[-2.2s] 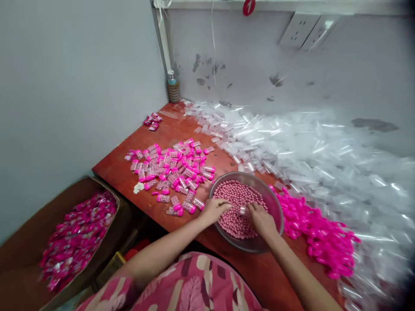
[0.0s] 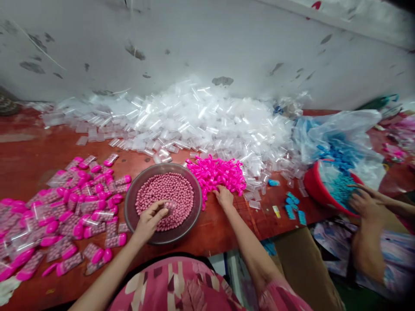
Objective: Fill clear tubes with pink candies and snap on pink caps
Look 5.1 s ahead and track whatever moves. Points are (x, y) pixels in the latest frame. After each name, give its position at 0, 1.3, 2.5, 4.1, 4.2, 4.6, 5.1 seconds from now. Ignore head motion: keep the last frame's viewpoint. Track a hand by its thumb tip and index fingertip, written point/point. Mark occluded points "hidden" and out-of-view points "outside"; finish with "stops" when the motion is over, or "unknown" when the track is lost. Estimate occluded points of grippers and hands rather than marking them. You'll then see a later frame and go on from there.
clear plastic tube: (169, 206) (174, 219) (166, 227) hidden hidden hidden hidden
pink cap: hidden (218, 212) (170, 220) hidden hidden hidden hidden
pink cap: hidden hidden (154, 218) (162, 206) (160, 206) (160, 204) (177, 196)
left hand: (167, 210)/(169, 202) (174, 223)/(178, 216) (170, 231)/(175, 230) (78, 211)/(72, 200) unknown
right hand: (215, 190)/(216, 189) (215, 215)/(216, 215) (179, 229)/(172, 220) (169, 207)/(166, 202) (167, 209)/(165, 201) (184, 159)/(183, 158) (173, 152)/(172, 148)

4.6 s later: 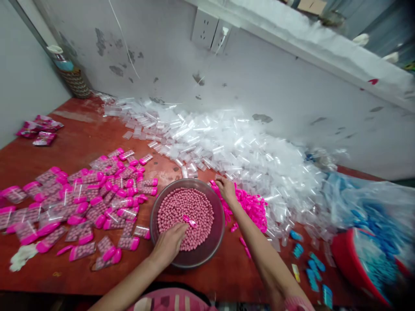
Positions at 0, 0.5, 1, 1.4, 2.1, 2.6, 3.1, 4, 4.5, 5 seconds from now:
pink cap: (189, 221) (208, 220) (229, 218) hidden hidden hidden hidden hidden hidden hidden
clear plastic tube: hidden hidden (224, 176) (208, 208) (173, 234) (179, 226) (181, 225) (188, 236) (201, 244) (207, 246)
clear plastic tube: hidden hidden hidden (202, 198) (187, 198) stops
left hand: (184, 234)/(192, 226) (193, 225)/(195, 225) (224, 212)/(227, 205) (207, 199)/(208, 201) (172, 207)/(175, 195) (177, 228)/(180, 219) unknown
right hand: (217, 181)/(215, 180) (203, 169)/(202, 165) (225, 179)/(222, 183) (209, 214)/(208, 219) (172, 234)/(170, 233) (179, 232)/(178, 225) (181, 225)/(179, 226) (195, 243)/(187, 234) (252, 252)/(251, 245) (254, 255)/(249, 250)

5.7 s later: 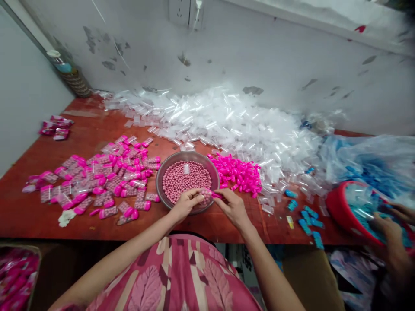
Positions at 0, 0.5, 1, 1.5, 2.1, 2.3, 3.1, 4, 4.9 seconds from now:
pink cap: (215, 195) (203, 191) (197, 198) (195, 189) (193, 193) (186, 190) hidden hidden hidden
clear plastic tube: (205, 194) (194, 195) (191, 200) (184, 189) (186, 196) (180, 193) hidden hidden hidden
clear plastic tube: (186, 168) (186, 168) (186, 168) (186, 168) (186, 168) (186, 168) (184, 180) (182, 184) (180, 188)
left hand: (204, 197)/(208, 191) (195, 198)/(200, 194) (193, 200)/(199, 197) (185, 188)/(190, 180) (191, 194)/(197, 188) (182, 190)/(187, 183) (153, 190)/(157, 185) (176, 185)/(180, 179) (181, 190)/(183, 185)
right hand: (218, 200)/(217, 193) (206, 193)/(202, 185) (196, 202)/(194, 193) (207, 195)/(204, 185) (195, 191)/(193, 190) (189, 185)/(185, 184) (183, 180)/(183, 182) (185, 189)/(184, 184) (204, 192)/(202, 189)

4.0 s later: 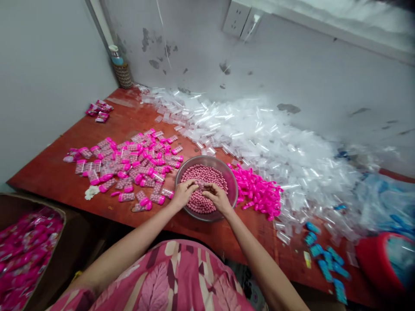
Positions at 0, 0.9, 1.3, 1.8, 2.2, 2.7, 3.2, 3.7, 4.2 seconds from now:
clear plastic tube: (200, 187) (200, 190) (214, 195) (215, 195) (213, 188) (213, 192) (215, 194) (210, 197) (208, 202)
pink cap: hidden hidden hidden hidden hidden hidden (248, 210) (243, 212) (216, 200)
left hand: (198, 187)/(202, 182) (202, 193)/(203, 188) (217, 197)/(217, 193) (219, 196)/(218, 193) (212, 188)/(213, 187) (215, 191)/(215, 189) (216, 194)/(217, 192) (202, 186)/(216, 194) (213, 205)/(217, 201)
right hand: (203, 193)/(203, 188) (220, 201)/(219, 197) (249, 204)/(251, 206) (250, 207)/(248, 203) (249, 199)/(245, 196) (255, 207)/(256, 203) (250, 211)/(249, 206) (245, 213)/(245, 210) (219, 204)/(215, 195)

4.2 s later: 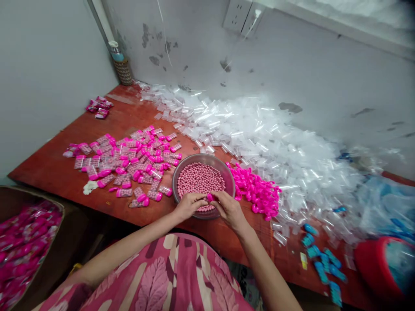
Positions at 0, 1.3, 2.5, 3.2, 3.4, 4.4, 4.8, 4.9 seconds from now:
clear plastic tube: (203, 200) (200, 190) hidden hidden hidden hidden hidden hidden
clear plastic tube: hidden hidden hidden (210, 169) (199, 180) (202, 183) (203, 191) (197, 188)
left hand: (207, 202)/(211, 199) (204, 191)/(208, 187) (173, 163)/(171, 156) (184, 171)/(186, 166) (180, 177)/(181, 172) (201, 186)/(203, 183) (198, 191)/(199, 187) (197, 189)/(197, 185)
right hand: (213, 202)/(209, 193) (219, 201)/(217, 190) (236, 158)/(235, 156) (215, 170)/(212, 165) (199, 180)/(197, 181) (209, 187)/(208, 180) (209, 195)/(208, 190) (219, 196)/(220, 190)

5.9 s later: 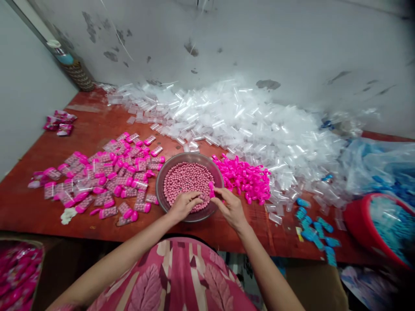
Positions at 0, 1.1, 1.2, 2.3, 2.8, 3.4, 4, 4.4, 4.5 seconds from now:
clear plastic tube: (202, 198) (185, 206) (174, 205) hidden hidden hidden hidden hidden hidden
pink cap: (211, 190) (190, 202) (179, 201) hidden hidden hidden hidden hidden hidden
clear plastic tube: hidden hidden hidden hidden hidden hidden (194, 142) (197, 141) (188, 158)
left hand: (203, 200)/(208, 196) (183, 210)/(187, 202) (179, 205)/(185, 200) (149, 164)/(152, 164) (145, 157)/(147, 157) (163, 167)/(165, 164) (140, 156)/(135, 153) (154, 165)/(156, 164) (156, 167)/(159, 165)

